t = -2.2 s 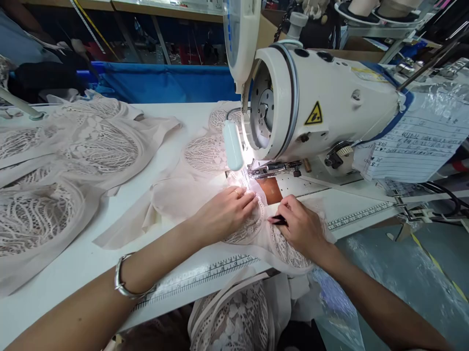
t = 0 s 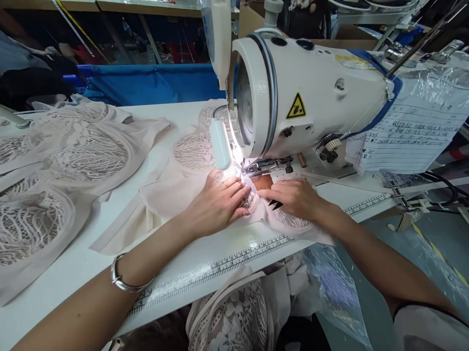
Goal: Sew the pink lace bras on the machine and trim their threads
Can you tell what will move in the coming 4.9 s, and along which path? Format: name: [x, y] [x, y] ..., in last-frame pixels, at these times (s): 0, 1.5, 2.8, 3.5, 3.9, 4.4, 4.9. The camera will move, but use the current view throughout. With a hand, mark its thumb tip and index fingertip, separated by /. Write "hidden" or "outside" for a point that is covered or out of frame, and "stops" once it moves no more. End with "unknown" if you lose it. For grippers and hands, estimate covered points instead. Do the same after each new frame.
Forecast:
pink lace bra: [259, 207] [249, 189] stops
pink lace bra: [196, 146] [172, 144] hidden hidden outside outside outside
black thread snips: [276, 204] [261, 226] hidden outside outside outside outside
left hand: [251, 207]/[250, 194] [156, 102]/[171, 116] outside/[180, 292] outside outside outside outside
right hand: [275, 191]/[260, 195] [253, 220]/[244, 223] [176, 292]/[197, 277] outside outside outside outside

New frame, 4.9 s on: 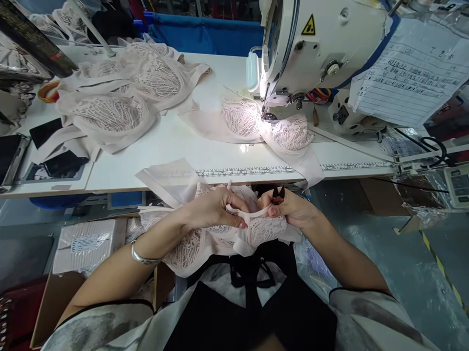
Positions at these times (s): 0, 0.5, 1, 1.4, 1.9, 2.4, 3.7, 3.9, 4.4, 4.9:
pink lace bra: [242, 229] [236, 224] [236, 222] [248, 224] [249, 226] [251, 225] [265, 218] [267, 217] [257, 219] [255, 213]
black thread snips: [278, 196] [292, 191] [302, 192] [269, 207] [280, 202] [283, 199] [296, 204] [298, 204] [293, 205] [340, 195]
left hand: [249, 229]/[250, 228] [243, 225]/[243, 228] [238, 222]/[236, 228] [256, 208]/[256, 216] [242, 219]/[248, 209] [235, 209]/[231, 206] [257, 187]/[256, 191] [274, 208]/[278, 199] [272, 201]/[267, 200] [255, 188]/[251, 187]
right hand: [268, 214]/[270, 213] [283, 208]/[281, 210] [292, 210]/[285, 212] [257, 214]/[261, 214] [259, 217]/[264, 218] [265, 213]/[269, 216] unknown

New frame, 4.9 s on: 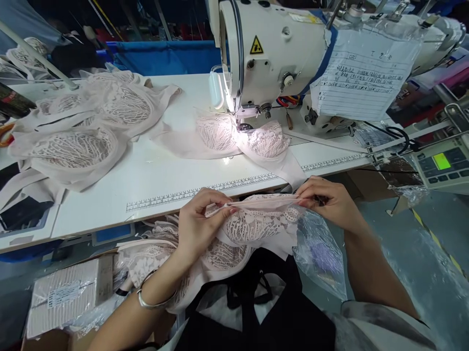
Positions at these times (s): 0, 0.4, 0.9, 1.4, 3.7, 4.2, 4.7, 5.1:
pink lace bra: [238, 232] [247, 230] [260, 235] [266, 229] hidden [262, 217] [216, 204] [216, 204]
black thread snips: [320, 199] [312, 193] [313, 200] [319, 199] hidden hidden [255, 142] [259, 136]
left hand: [235, 205]/[231, 205] [234, 203]/[229, 204] [275, 219]/[278, 203] [282, 195]/[276, 208] unknown
right hand: [296, 201]/[300, 206] [290, 190]/[297, 191] [293, 206]/[301, 210] [296, 198]/[302, 195] unknown

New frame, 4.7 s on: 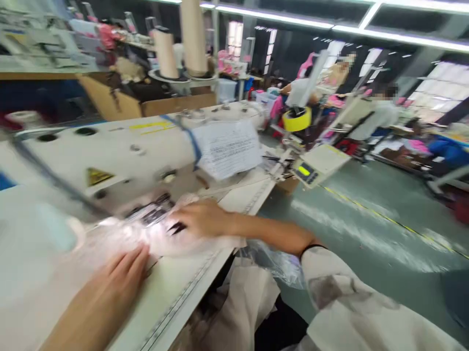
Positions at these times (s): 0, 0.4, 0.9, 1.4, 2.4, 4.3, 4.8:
pink lace bra: [143, 244] [160, 240] [155, 241] [152, 241] [160, 236] [150, 249] [130, 256]
black thread snips: [177, 228] [180, 211] [182, 224] [179, 228] [178, 218] hidden [179, 234]
right hand: [177, 234]/[171, 224] [180, 208]/[175, 210] [185, 215]/[161, 225] [185, 217]/[157, 228] [181, 217]/[173, 218] unknown

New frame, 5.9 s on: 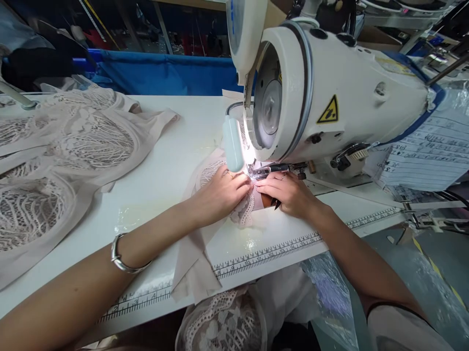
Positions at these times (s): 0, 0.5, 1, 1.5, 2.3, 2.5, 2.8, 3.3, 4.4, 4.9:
pink lace bra: [231, 180] [227, 175] [219, 172] [216, 169] [208, 154] [213, 150] stops
pink lace bra: [60, 171] [60, 171] [60, 171] [60, 171] [60, 171] [60, 171] [40, 183] [220, 269] [246, 239] [240, 233]
black thread snips: [276, 203] [276, 203] [277, 203] [278, 203] [278, 199] [287, 210] [300, 235] hidden [272, 247] [252, 241]
left hand: [246, 190]/[252, 192] [245, 190]/[245, 193] [247, 196]/[250, 195] [242, 193]/[255, 190] [230, 175]/[237, 176] [201, 175]/[200, 158] [18, 210]/[8, 226] [138, 231]/[149, 195] [247, 265]/[239, 276] [246, 255]/[253, 260]

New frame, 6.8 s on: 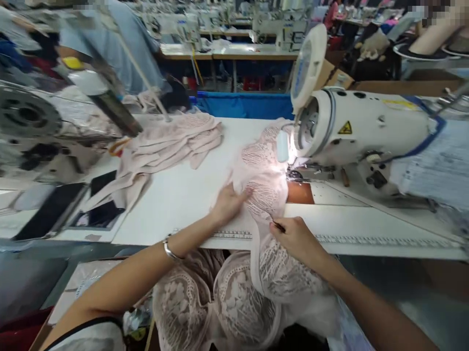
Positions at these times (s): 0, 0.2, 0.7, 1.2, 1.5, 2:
pink lace bra: [270, 226] [278, 225] [305, 218] [296, 216] stops
black thread snips: [278, 226] [285, 224] [315, 199] [302, 187] [301, 188] [299, 192]
right hand: [273, 224]/[283, 240] [279, 224]/[282, 229] [314, 197]/[314, 205] [297, 186]/[298, 188] [295, 187]/[295, 189] [297, 190]/[296, 191]

